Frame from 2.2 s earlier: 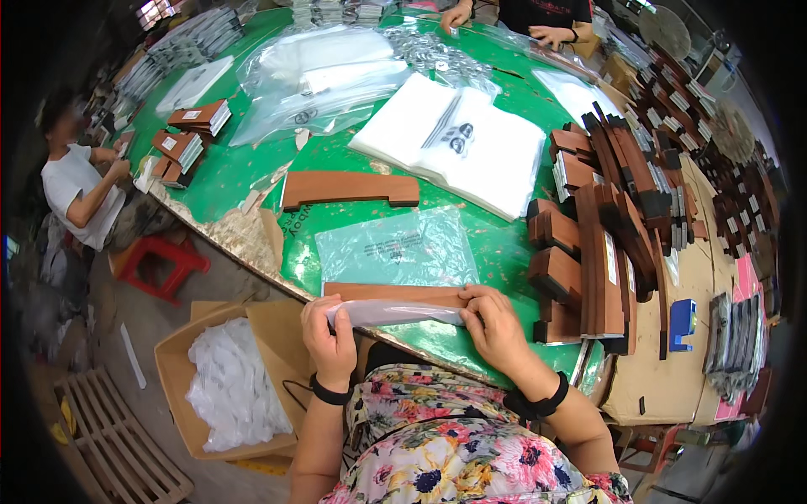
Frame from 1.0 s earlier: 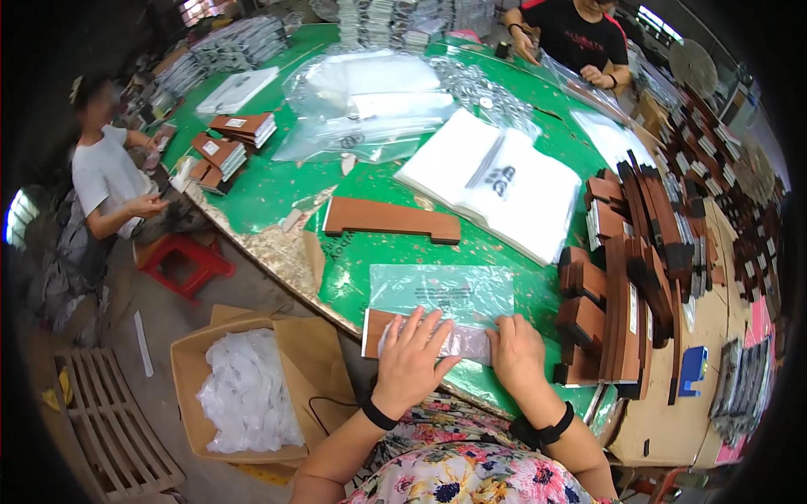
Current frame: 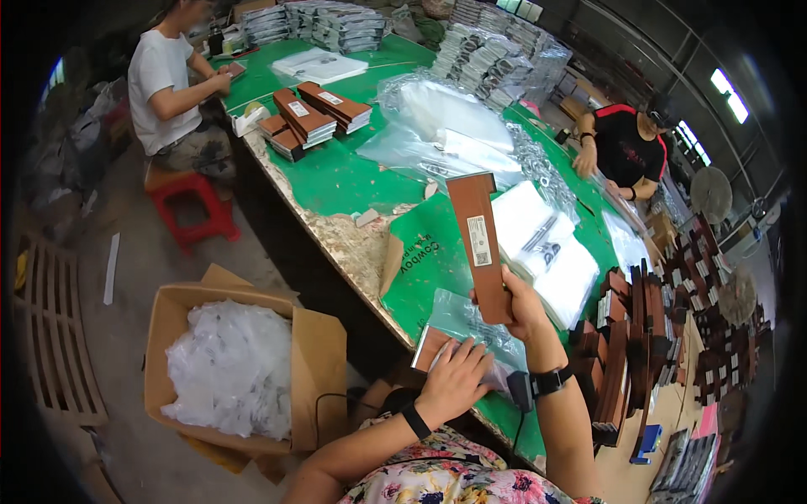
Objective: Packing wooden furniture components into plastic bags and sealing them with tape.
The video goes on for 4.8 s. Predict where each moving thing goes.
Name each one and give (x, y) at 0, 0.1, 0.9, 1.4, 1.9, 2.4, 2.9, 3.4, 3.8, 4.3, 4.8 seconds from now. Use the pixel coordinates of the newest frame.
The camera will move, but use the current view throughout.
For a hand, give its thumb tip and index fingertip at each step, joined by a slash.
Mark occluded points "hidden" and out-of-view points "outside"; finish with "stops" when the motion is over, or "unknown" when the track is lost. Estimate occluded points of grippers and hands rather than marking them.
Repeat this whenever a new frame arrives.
brown wooden furniture leg with white label: (480, 248) (485, 259) (468, 213) (458, 230) stops
brown wooden furniture leg: (646, 411) (646, 411) (646, 411) (646, 411) (649, 415) (658, 392) (483, 363) (478, 362) (473, 359) (483, 365) (471, 351)
small clear plastic bag with printed text: (473, 334) (469, 333) (480, 330) (470, 326) (484, 339) (487, 338) (490, 331) (484, 326) (473, 326) (483, 362) (468, 352)
left hand: (492, 386)/(490, 356) (491, 386)/(489, 356) (463, 375)/(462, 349) (451, 365)/(457, 337) (451, 368)/(457, 340) (459, 372)/(465, 345) (377, 304)/(389, 283) (450, 376)/(458, 331) (448, 376)/(451, 318) (452, 370)/(474, 346) (444, 368)/(449, 360)
right hand: (505, 263)/(479, 275) (511, 278)/(481, 286) (459, 230)/(475, 217) (579, 391)/(603, 355) (639, 441)/(643, 429) (658, 437)/(643, 407) (491, 393)/(496, 362) (488, 353)/(505, 318) (493, 342)/(501, 333) (491, 405)/(489, 397) (447, 278)/(468, 262)

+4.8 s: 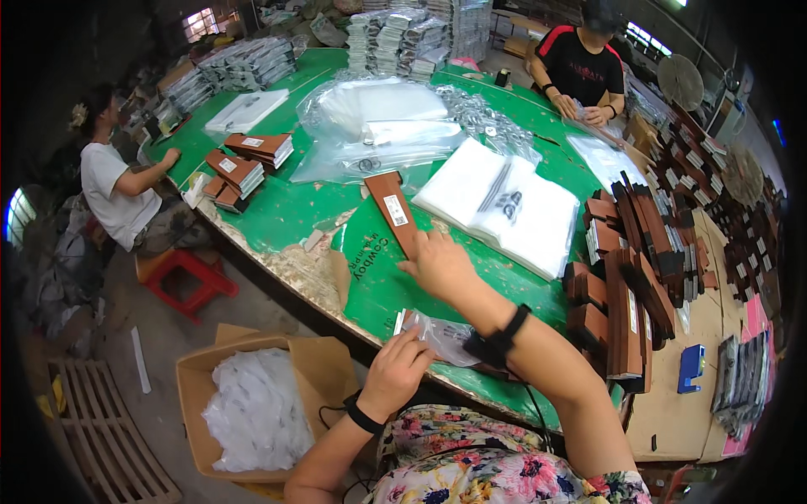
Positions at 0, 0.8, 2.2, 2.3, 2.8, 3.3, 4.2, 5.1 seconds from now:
brown wooden furniture leg: (444, 340) (442, 341) (457, 343) (462, 346) (447, 358) (459, 343) (447, 337) (469, 328)
brown wooden furniture leg with white label: (398, 217) (412, 238) (457, 270) stops
brown wooden furniture leg: (444, 338) (443, 337) (457, 341) (461, 342) (452, 338) (489, 249) (491, 264) (491, 264)
small clear plastic bag with printed text: (445, 338) (453, 337) (462, 338) (466, 338) (457, 315) (462, 315) (461, 313) (457, 322)
left hand: (427, 360)/(428, 351) (427, 359)/(430, 351) (425, 359)/(419, 340) (425, 360)/(411, 335) unknown
right hand: (404, 270)/(421, 247) (443, 279)/(446, 254) (488, 380)/(484, 363) (480, 399)/(475, 381) (482, 362)/(485, 326) (504, 280)/(513, 257) (471, 362)/(466, 329) (490, 330)/(488, 315)

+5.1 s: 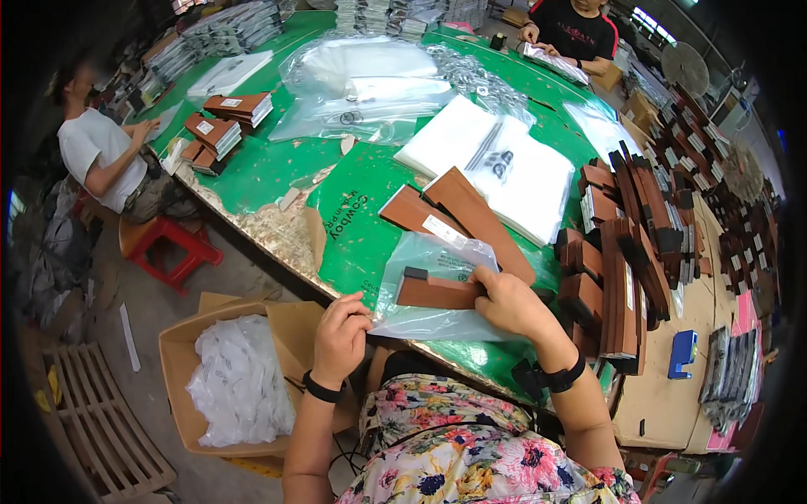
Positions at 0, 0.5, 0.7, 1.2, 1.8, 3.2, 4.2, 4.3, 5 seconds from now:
brown wooden furniture leg: (454, 294) (447, 280) (417, 306) (406, 314) (421, 314) (442, 316) (419, 334) hidden hidden
brown wooden furniture leg: (480, 223) (480, 223) (480, 223) (480, 223) (480, 223) (479, 218) (428, 313) (430, 313) (439, 316)
small clear plastic bag with printed text: (441, 287) (420, 316) (430, 299) (431, 289) (436, 283) (440, 283) (452, 270) (452, 270) (440, 268)
left hand: (361, 325)/(369, 322) (441, 387)/(442, 338) (437, 390)/(446, 345) (378, 354)/(380, 340) (376, 300)/(373, 296) (451, 347)/(444, 309) (392, 331)/(359, 291) (416, 340)/(388, 287) (412, 337)/(413, 293)
right hand: (477, 297)/(475, 281) (470, 292)/(468, 272) (439, 310)/(432, 282) (429, 327)/(418, 298) (459, 367)/(458, 342) (506, 254)/(518, 235) (468, 338)/(472, 310) (470, 336)/(473, 308) (468, 263)/(477, 239)

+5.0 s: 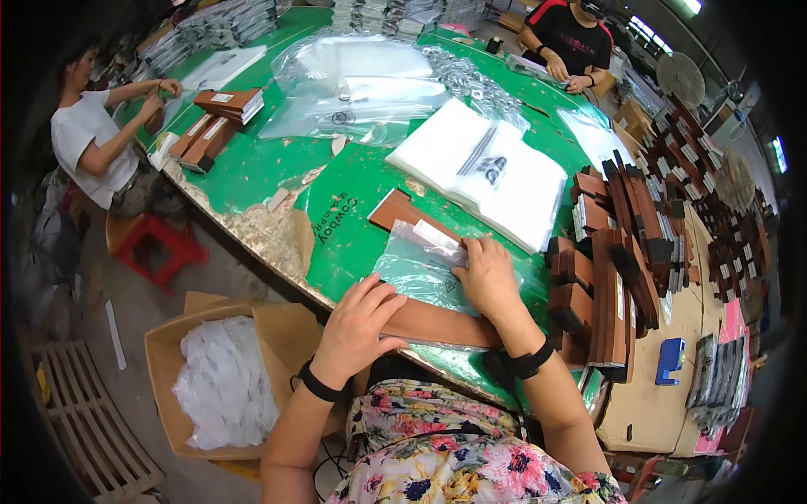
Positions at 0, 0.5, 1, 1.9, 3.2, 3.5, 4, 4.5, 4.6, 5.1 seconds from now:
brown wooden furniture leg with white label: (431, 233) (431, 233) (431, 233) (436, 237) (431, 306) (427, 309) (427, 299) (427, 298) (427, 302) (427, 307)
brown wooden furniture leg: (429, 324) (422, 312) (422, 308) (418, 309) hidden hidden hidden hidden hidden hidden
small clear plastic bag with printed text: (429, 273) (443, 303) (462, 317) (433, 312) (443, 289) (443, 287) (442, 282) (441, 280) (447, 285) (440, 288)
large clear plastic bag with black warning symbols: hidden hidden hidden hidden (519, 186) (519, 188) (519, 186) (518, 183) (510, 178) (447, 174)
left hand: (400, 343)/(402, 300) (401, 334)/(393, 281) (420, 324)/(438, 307) (437, 368)/(451, 331) (402, 328)/(396, 279) (400, 329)/(395, 281) (399, 322)/(392, 275) (400, 320)/(394, 273) (399, 319)/(396, 273) (415, 321)/(396, 272)
right hand: (457, 269)/(467, 245) (459, 340)/(455, 329) (452, 366)/(447, 356) (452, 271)/(463, 245) (511, 233)/(519, 225) (513, 234)/(514, 232) (517, 229)/(518, 230) (515, 223)/(518, 223) (522, 200)/(526, 203) (456, 235)/(471, 234)

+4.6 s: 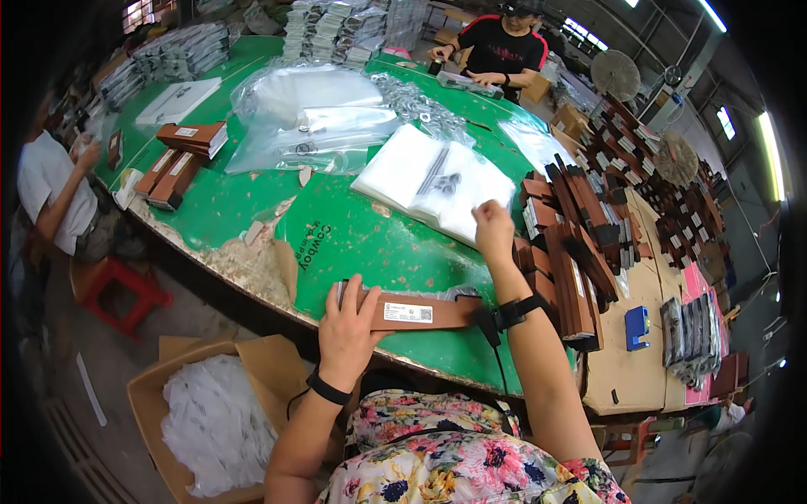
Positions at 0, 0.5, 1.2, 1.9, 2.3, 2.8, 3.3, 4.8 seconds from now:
brown wooden furniture leg with white label: (409, 311) (410, 315) (409, 315) (409, 315) (409, 315) (397, 315) (410, 345) (439, 311)
small clear plastic bag with printed text: (422, 294) (418, 297) hidden hidden hidden (390, 293) (388, 331) hidden
large clear plastic bag with black warning symbols: (464, 192) (413, 195) (364, 256) (377, 279) (342, 265) (175, 269) (227, 291) (453, 278)
left hand: (383, 332)/(376, 289) (400, 330)/(376, 289) (345, 303)/(349, 292) (345, 321)/(328, 311) (300, 313)/(295, 300) (217, 319)/(214, 315) (282, 310)/(269, 304) (466, 360)/(478, 330)
right hand: (477, 210)/(480, 212) (427, 248)/(440, 245) (394, 311)/(396, 295) (413, 282)/(426, 267) (412, 321)/(418, 313) (406, 332)/(403, 288) (413, 345)/(396, 311) (435, 346)/(437, 294)

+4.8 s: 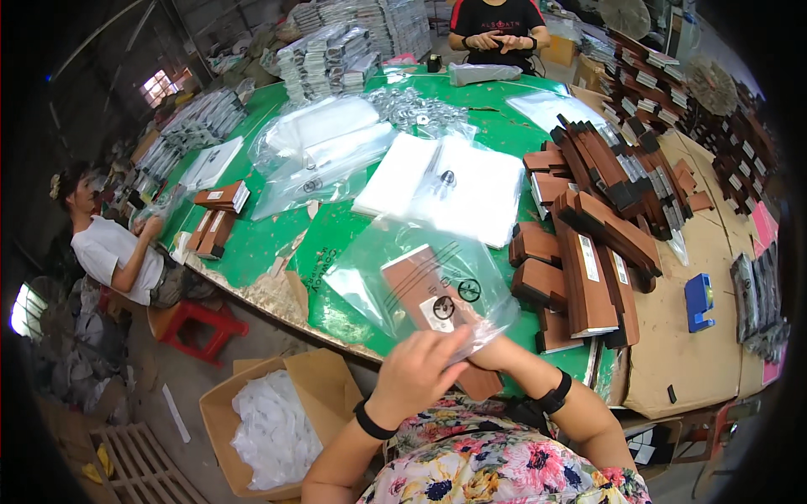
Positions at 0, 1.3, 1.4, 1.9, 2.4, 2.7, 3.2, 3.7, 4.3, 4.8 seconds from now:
brown wooden furniture leg with white label: (438, 315) (419, 322) (423, 310) (438, 293) (430, 288) (420, 293) (410, 292) (405, 290) (392, 290) (384, 288)
large clear plastic bag with black warning symbols: (422, 283) (416, 300) (418, 299) (421, 295) (415, 295) (409, 298) (403, 295) (409, 294) (392, 293) (392, 294)
left hand: (459, 365)/(464, 334) (447, 374)/(447, 366) (451, 382)/(457, 373) (413, 384)/(405, 383) (426, 384)/(417, 390) (415, 376)/(407, 383) (409, 384)/(380, 380) (389, 372)/(373, 375) (399, 392)/(388, 412) (371, 376)/(367, 368)
right hand: (440, 351)/(439, 297) (421, 351)/(424, 307) (422, 335)/(434, 287) (431, 314)/(442, 287) (422, 294)/(451, 269) (410, 299)/(431, 280) (404, 298)/(423, 277) (396, 307)/(431, 273) (383, 309)/(409, 285) (433, 352)/(437, 305)

